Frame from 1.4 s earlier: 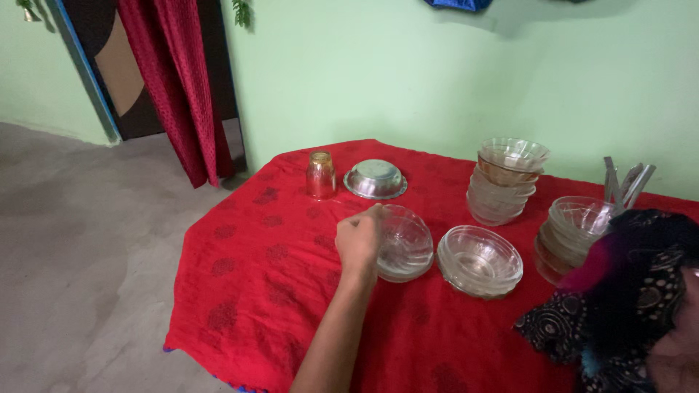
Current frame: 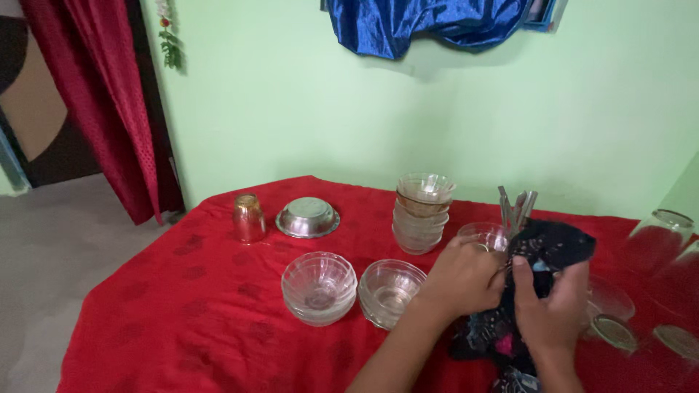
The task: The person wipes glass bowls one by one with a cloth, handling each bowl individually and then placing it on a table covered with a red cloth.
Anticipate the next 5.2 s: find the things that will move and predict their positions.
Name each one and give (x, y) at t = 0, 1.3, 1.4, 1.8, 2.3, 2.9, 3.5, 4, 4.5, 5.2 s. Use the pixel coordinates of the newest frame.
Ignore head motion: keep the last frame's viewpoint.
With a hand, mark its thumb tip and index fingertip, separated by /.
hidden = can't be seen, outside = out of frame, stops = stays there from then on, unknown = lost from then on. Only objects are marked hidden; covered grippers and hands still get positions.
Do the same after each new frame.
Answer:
black patterned cloth: (524, 286) (540, 272) (555, 276) (561, 263) (535, 275) (526, 263) (547, 297) (494, 265) (547, 283) (529, 276)
ribbed clear glass bowl: (483, 241) (518, 274) (526, 277) (526, 231) (512, 259) (511, 254) (534, 257) (528, 244) (526, 251) (524, 259)
left hand: (499, 277)/(495, 273) (519, 256)/(537, 258) (518, 254)/(535, 264) (482, 221)/(517, 213) (514, 242)/(536, 248) (506, 244)/(528, 243) (506, 243)/(531, 246) (487, 242)/(498, 239) (486, 231)/(519, 234) (506, 240)/(513, 254)
right hand: (519, 259)/(547, 245) (553, 282)/(572, 251) (572, 271)/(571, 254) (547, 264)/(564, 234) (541, 266)/(557, 235) (528, 268)/(544, 245) (581, 276)/(584, 249) (514, 268)/(504, 244) (587, 263)/(575, 262) (554, 257)/(558, 248)

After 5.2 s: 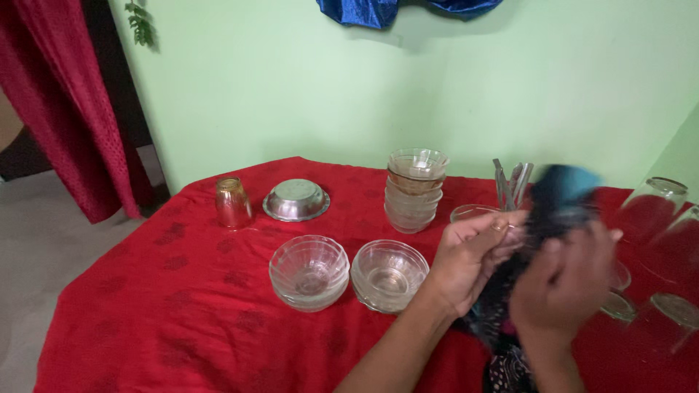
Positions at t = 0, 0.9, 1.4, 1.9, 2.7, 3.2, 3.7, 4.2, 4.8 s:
black patterned cloth: (530, 251) (551, 267) (544, 271) (513, 258) (516, 293) (519, 253) (504, 288) (509, 294) (508, 297)
ribbed clear glass bowl: (520, 235) (520, 230) (512, 223) (521, 218) (539, 233) (547, 233) (532, 233) (544, 230) (542, 233)
left hand: (505, 215)/(511, 230) (518, 214)/(495, 190) (557, 256)/(484, 201) (501, 211)/(486, 174) (560, 284)/(508, 208) (565, 284)/(540, 208) (536, 264)/(512, 186) (543, 268)/(520, 189) (542, 259)/(500, 178)
right hand: (557, 231)/(560, 222) (588, 255)/(603, 238) (587, 255)/(602, 239) (520, 257)/(560, 237) (555, 247)/(536, 230) (532, 253)/(544, 247) (528, 259)/(544, 230) (530, 242)/(544, 230) (535, 250)/(553, 228)

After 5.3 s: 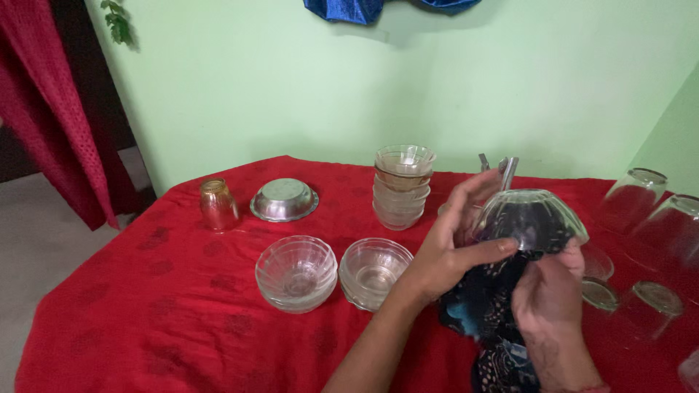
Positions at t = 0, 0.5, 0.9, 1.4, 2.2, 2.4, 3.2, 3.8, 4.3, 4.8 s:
black patterned cloth: (497, 284) (483, 286) (497, 286) (480, 289) (492, 288) (487, 294) (490, 289) (476, 303) (481, 296) (464, 308)
ribbed clear glass bowl: (529, 223) (509, 222) (513, 226) (504, 225) (521, 222) (510, 219) (503, 228) (491, 216) (496, 226) (488, 220)
left hand: (518, 254)/(499, 176) (508, 236)/(501, 191) (509, 247)/(507, 195) (505, 238)/(504, 197) (520, 249)/(500, 205) (521, 258)/(494, 182) (524, 241)/(507, 203) (507, 236)/(488, 183) (512, 227)/(503, 203) (498, 238)/(486, 183)
right hand: (532, 242)/(543, 219) (491, 244)/(502, 230) (526, 255)/(512, 238) (499, 249)/(519, 213) (520, 239)/(540, 224) (518, 247)/(534, 227) (512, 244)/(543, 244) (483, 246)/(488, 232) (504, 244)/(520, 230) (469, 252)/(484, 217)

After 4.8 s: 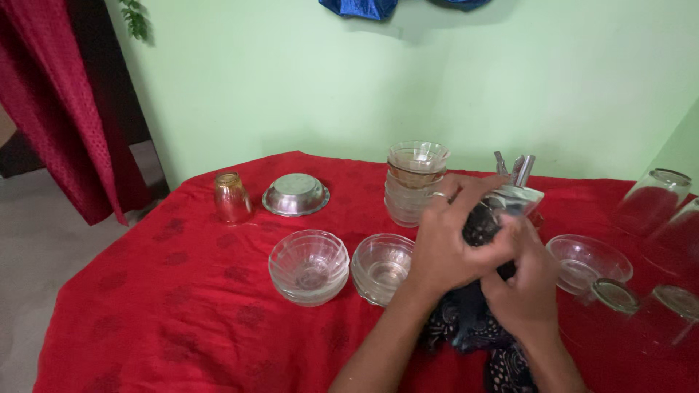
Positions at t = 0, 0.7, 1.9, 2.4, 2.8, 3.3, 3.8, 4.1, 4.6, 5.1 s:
black patterned cloth: (475, 303) (486, 298) (482, 292) (487, 296) (486, 298) (485, 300) (483, 300) (487, 297) (500, 276) (500, 278)
ribbed clear glass bowl: (502, 215) (513, 221) (367, 168) (320, 237) (318, 244) (315, 244) (314, 253) stops
left hand: (512, 233)/(501, 178) (538, 238)/(515, 199) (324, 146)/(337, 145) (291, 210)/(303, 214) (291, 224)/(301, 226) (298, 228)/(310, 228) (298, 240)/(312, 215) (295, 242)/(311, 212) (314, 224)/(313, 209) (432, 181)/(423, 172)
right hand: (481, 248)/(498, 213) (513, 240)/(542, 231) (513, 250)/(510, 229) (516, 252)/(518, 236) (517, 252)/(516, 242) (510, 248)/(510, 242) (503, 247)/(505, 237) (515, 254)/(517, 241) (551, 253)/(559, 240) (543, 246)/(559, 228)

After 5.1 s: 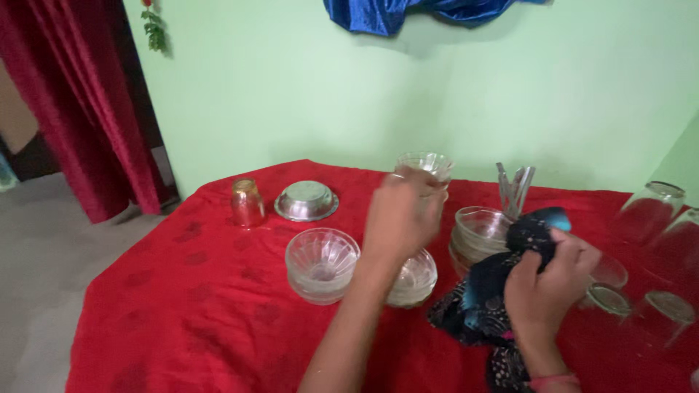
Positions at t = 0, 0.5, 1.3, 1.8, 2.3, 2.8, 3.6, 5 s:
black patterned cloth: (497, 284) (498, 290) (493, 277) (523, 263) (489, 255) (510, 259) (516, 257) (504, 259)
small clear glass bowl: (482, 226) (482, 223) (490, 226) (503, 213) (483, 201) (516, 229) (522, 222) hidden
left hand: (434, 191)/(426, 182) (496, 259)/(498, 234) (496, 231)/(499, 218) (492, 205)/(504, 206) (460, 187)/(477, 195) (504, 212)/(525, 210) (507, 215)/(526, 220) (496, 217)/(519, 219)
right hand: (538, 254)/(553, 238) (528, 255)/(543, 233) (521, 248)/(539, 210) (572, 216)/(588, 203) (475, 247)/(495, 208) (519, 229)/(535, 208) (521, 229)/(537, 212) (500, 238)/(513, 211)

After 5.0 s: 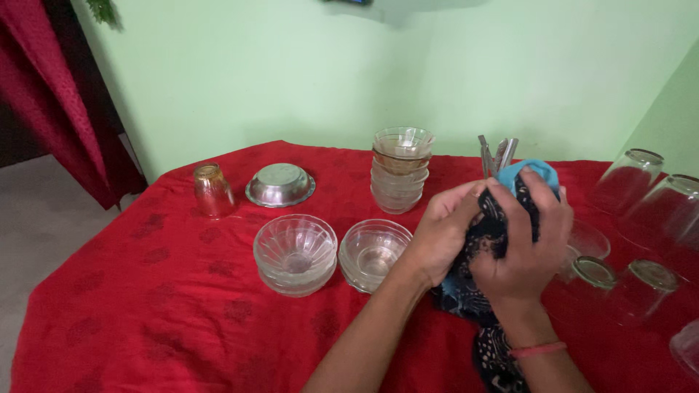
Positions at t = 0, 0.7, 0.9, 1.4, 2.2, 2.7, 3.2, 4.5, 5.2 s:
black patterned cloth: (489, 240) (499, 253) (495, 246) (501, 256) (509, 257) (493, 246) (500, 255) (512, 263) (509, 263)
small clear glass bowl: hidden (499, 216) (490, 209) (501, 211) (509, 205) (495, 204) (508, 200) (500, 209) (507, 200)
left hand: (480, 194)/(503, 196) (498, 198)/(517, 206) (499, 205)/(506, 198) (495, 202)/(519, 198) (503, 211)/(518, 204) (486, 203)/(507, 200) (499, 221)/(513, 203) (492, 200)/(519, 187) (495, 200)/(523, 188)
right hand: (485, 217)/(497, 188) (511, 227)/(541, 183) (486, 210)/(519, 179) (519, 215)/(546, 177) (516, 205)/(545, 173) (501, 209)/(522, 173) (510, 212)/(553, 172) (544, 193)/(532, 168) (530, 223)/(552, 169)

